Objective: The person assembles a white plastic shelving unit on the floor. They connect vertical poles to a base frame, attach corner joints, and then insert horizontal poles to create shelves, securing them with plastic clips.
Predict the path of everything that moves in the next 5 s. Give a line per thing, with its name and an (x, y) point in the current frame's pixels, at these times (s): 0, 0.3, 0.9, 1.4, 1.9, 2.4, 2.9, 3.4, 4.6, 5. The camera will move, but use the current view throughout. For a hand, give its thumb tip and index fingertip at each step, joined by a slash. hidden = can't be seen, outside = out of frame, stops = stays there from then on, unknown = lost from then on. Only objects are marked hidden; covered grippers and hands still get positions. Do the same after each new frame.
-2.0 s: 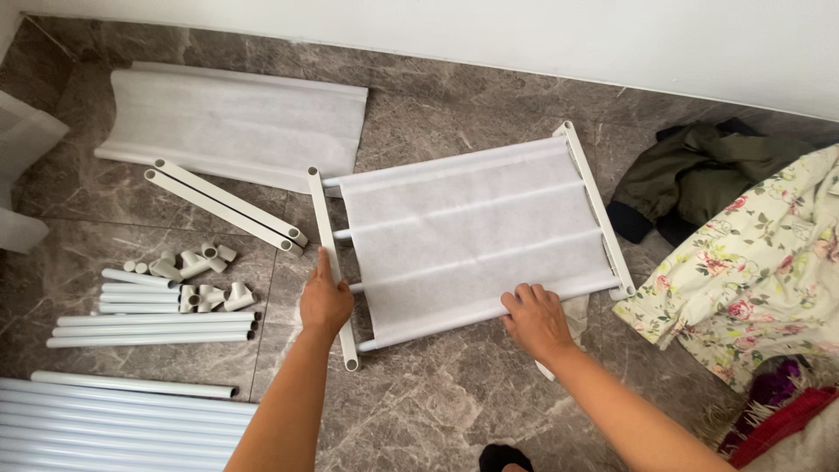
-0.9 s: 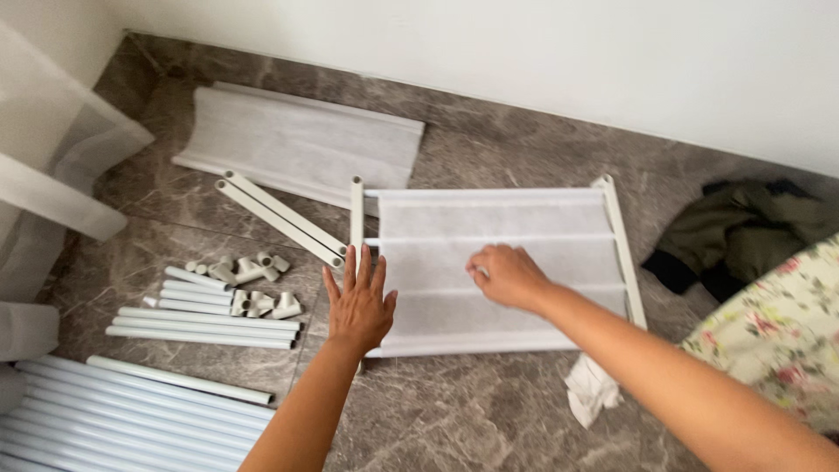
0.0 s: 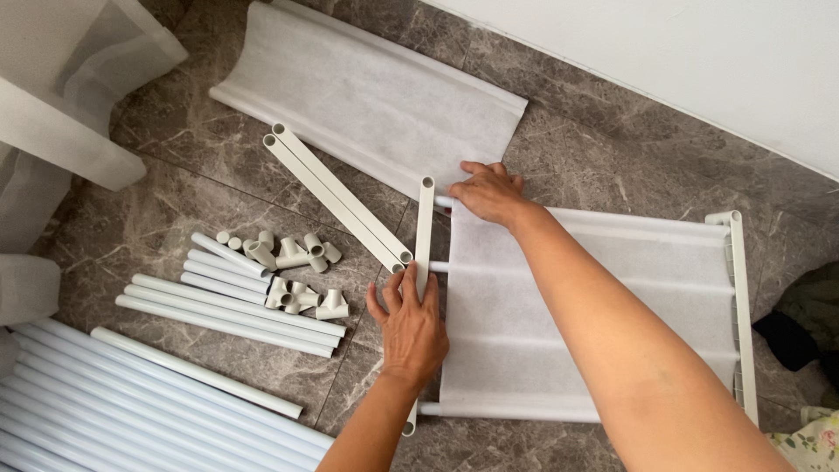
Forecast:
white fabric shelf sheet: (374, 102) (369, 98) (361, 96) (562, 277) (551, 275) (579, 282) (585, 287) (588, 288) (562, 279) (602, 285)
white cleaning rag: outside outside outside outside outside (538, 286) (650, 271) (702, 244) (726, 359) (662, 346)
left hand: (423, 317)/(427, 275) (423, 317)/(425, 278) (430, 314)/(429, 282) (438, 299)/(417, 291) (521, 359)/(520, 317) (513, 378)/(503, 326) (519, 379)/(513, 324) (518, 375)/(505, 323) (497, 360)/(500, 314) (506, 319)/(528, 303)
right hand: (450, 192)/(453, 206) (449, 190)/(448, 196) (527, 138)/(516, 136) (702, 365)/(676, 358) outside/(657, 451) (530, 336)/(493, 300) (609, 303)/(603, 263) (661, 281)/(659, 240) (686, 393)/(674, 351) (629, 373)/(632, 344)

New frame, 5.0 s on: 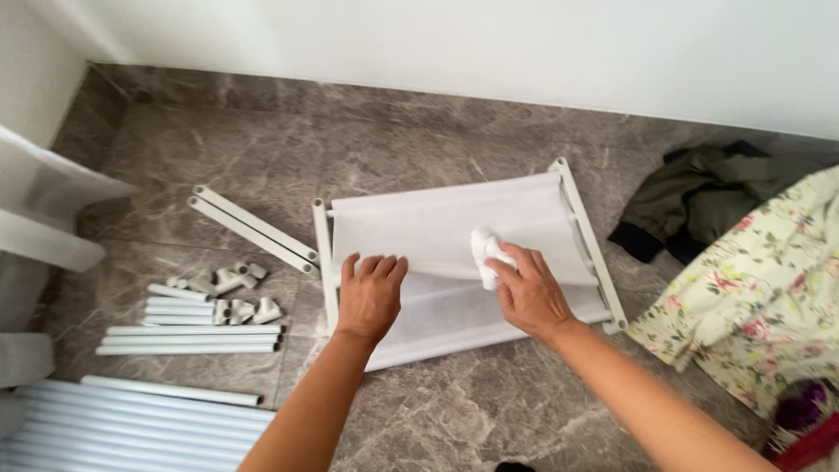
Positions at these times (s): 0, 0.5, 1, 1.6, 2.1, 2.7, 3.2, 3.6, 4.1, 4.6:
white fabric shelf sheet: (452, 229) (263, 162) (187, 189) (247, 232) (247, 232) (235, 230) (164, 210) (157, 213) stops
white cleaning rag: (489, 254) (366, 121) (279, 186) (286, 346) (313, 373) stops
white tube pole: (190, 340) (190, 340) (190, 340) (190, 340) (190, 340) (190, 340) (190, 340) (190, 340) (189, 356) (241, 188)
left hand: (387, 279)/(400, 262) (115, 147)/(140, 119) (142, 325)/(104, 289) (197, 384)/(196, 371) (204, 380)/(210, 370) (218, 363)/(223, 355) (232, 342)/(237, 333) (217, 357)/(219, 346) (218, 354)/(222, 345) (254, 330)/(251, 314)
right hand: (499, 290)/(494, 267) (383, 147)/(384, 126) (298, 217)/(293, 189) (304, 380)/(297, 364) (268, 339)/(266, 328) (302, 285)/(298, 259) (246, 220)/(250, 212) (273, 335)/(273, 331) (282, 357)/(285, 335) (287, 273)/(291, 266)

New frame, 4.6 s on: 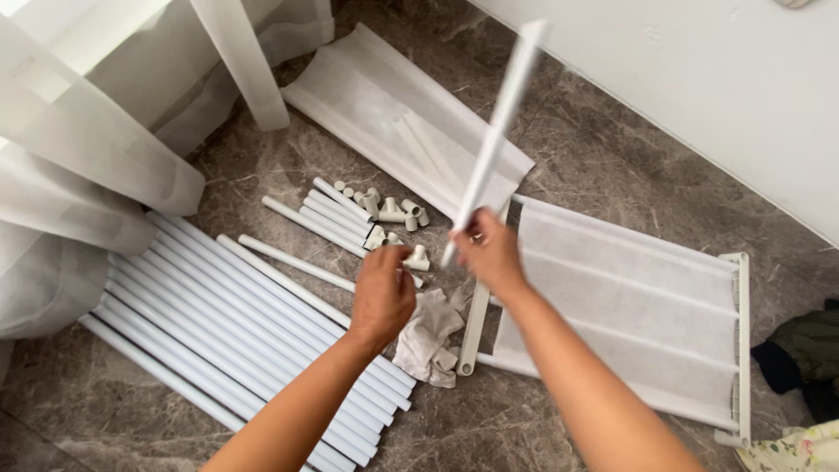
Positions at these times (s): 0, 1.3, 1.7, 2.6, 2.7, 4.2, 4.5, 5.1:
white tube pole: (496, 142) (593, 131) (565, 130) (561, 144) (563, 139) (573, 147) stops
white tube pole: (328, 233) (328, 233) (328, 233) (328, 233) (328, 233) (329, 221) (485, 210) (569, 326)
left hand: (406, 271)/(408, 254) (482, 337)/(492, 294) (483, 338)/(494, 291) (478, 343)/(489, 277) (477, 341)/(488, 276) (334, 274)/(340, 255) (397, 321)/(413, 300) (441, 389)/(470, 362)
right hand: (455, 235)/(459, 231) (523, 172)/(524, 170) (513, 179)/(519, 180) (522, 161)/(532, 157) (545, 127)/(554, 128) (391, 270)/(391, 257) (456, 289)/(463, 279) (500, 354)/(503, 348)

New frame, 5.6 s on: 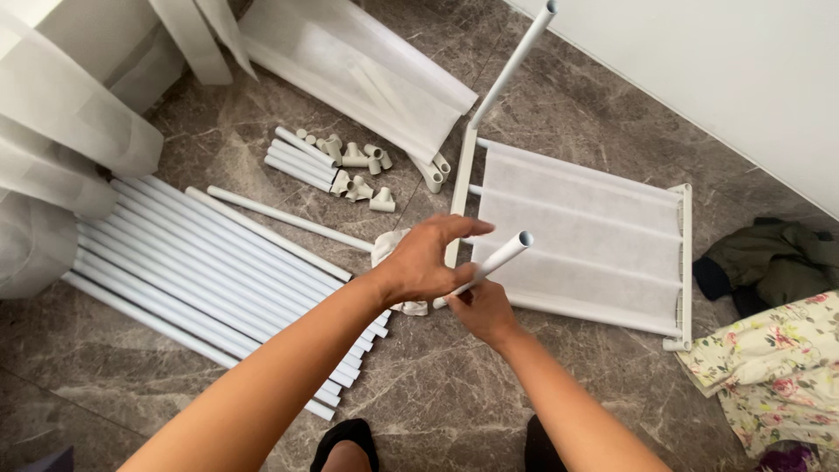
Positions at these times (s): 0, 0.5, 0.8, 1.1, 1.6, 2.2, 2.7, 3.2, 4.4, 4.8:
white tube pole: (485, 269) (478, 281) (497, 290) stops
white tube pole: (291, 219) (291, 219) (291, 219) (291, 219) (272, 210) outside outside (797, 361) (733, 350) (736, 346)
left hand: (473, 275)/(482, 237) (506, 282)/(489, 277) (410, 230)/(415, 210) (294, 215)/(302, 208) (270, 235)/(277, 231) (310, 96)/(300, 71) outside (648, 369)/(651, 349) (588, 379)/(587, 339) (649, 359)/(656, 326)
right hand: (448, 299)/(454, 298) (442, 304)/(451, 302) (421, 314)/(430, 313) (350, 268)/(352, 266) (338, 237)/(331, 227) (286, 110)/(305, 94) outside (746, 355)/(743, 356) (699, 354)/(704, 356) (684, 358)/(690, 379)

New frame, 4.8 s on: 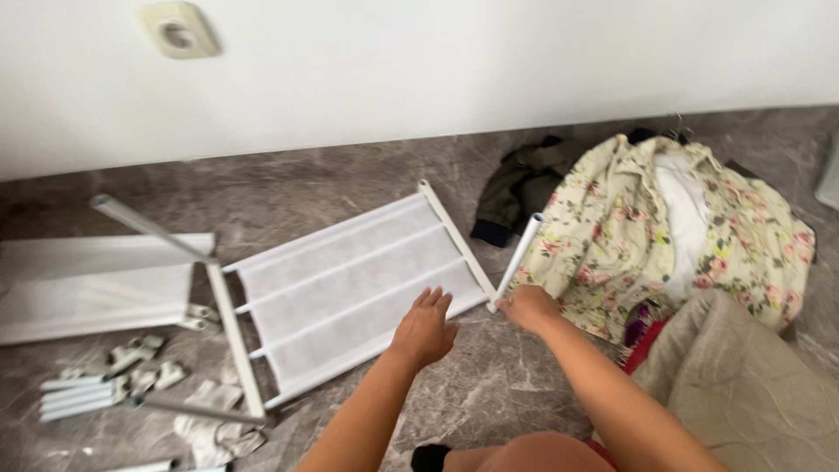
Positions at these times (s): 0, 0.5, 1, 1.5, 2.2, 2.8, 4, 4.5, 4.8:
white tube pole: (516, 260) (551, 252) stops
white tube pole: (138, 468) (138, 468) (138, 468) outside outside (345, 110) (463, 145) (458, 146) (459, 158)
left hand: (452, 326)/(445, 295) (80, 314)/(95, 304) outside outside outside (313, 221)/(297, 196) (407, 255)/(399, 241) (413, 235)/(405, 220) (403, 228)/(395, 213)
right hand: (491, 297)/(512, 308) (96, 315)/(120, 321) (67, 470)/(72, 463) (178, 464)/(180, 454) outside (341, 193)/(351, 175) (454, 160)/(456, 161) (452, 170)/(455, 171) (447, 181)/(458, 185)

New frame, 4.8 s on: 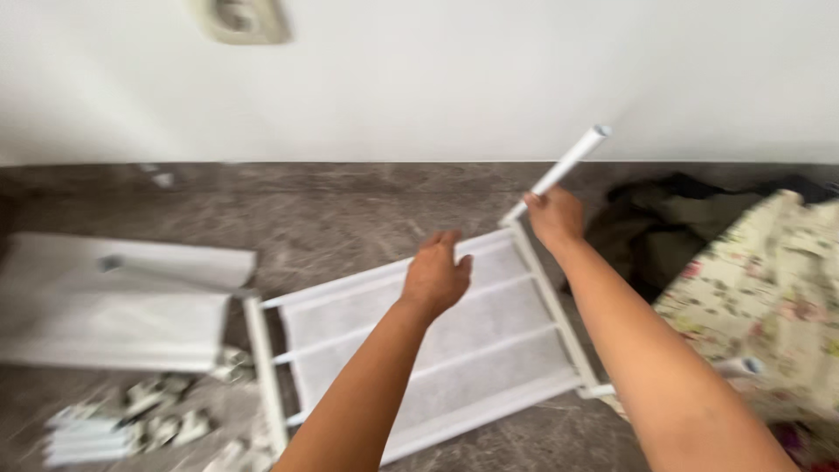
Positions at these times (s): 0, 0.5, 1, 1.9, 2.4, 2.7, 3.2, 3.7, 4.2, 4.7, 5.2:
white tube pole: (556, 174) (552, 147) stops
white plastic side bracket: (164, 351) (164, 351) (161, 315) (96, 360) outside outside outside (162, 330) (153, 329) (131, 320) (117, 322)
left hand: (468, 258)/(458, 234) (220, 331)/(228, 321) (149, 361)/(161, 360) (7, 381)/(32, 371) unknown
right hand: (522, 196)/(534, 201) (272, 312)/(271, 309) (237, 357)/(240, 337) (102, 342)/(132, 335) outside outside outside (103, 337)/(168, 321) (90, 335)/(156, 319) (74, 345)/(142, 315) (97, 349)/(146, 351)

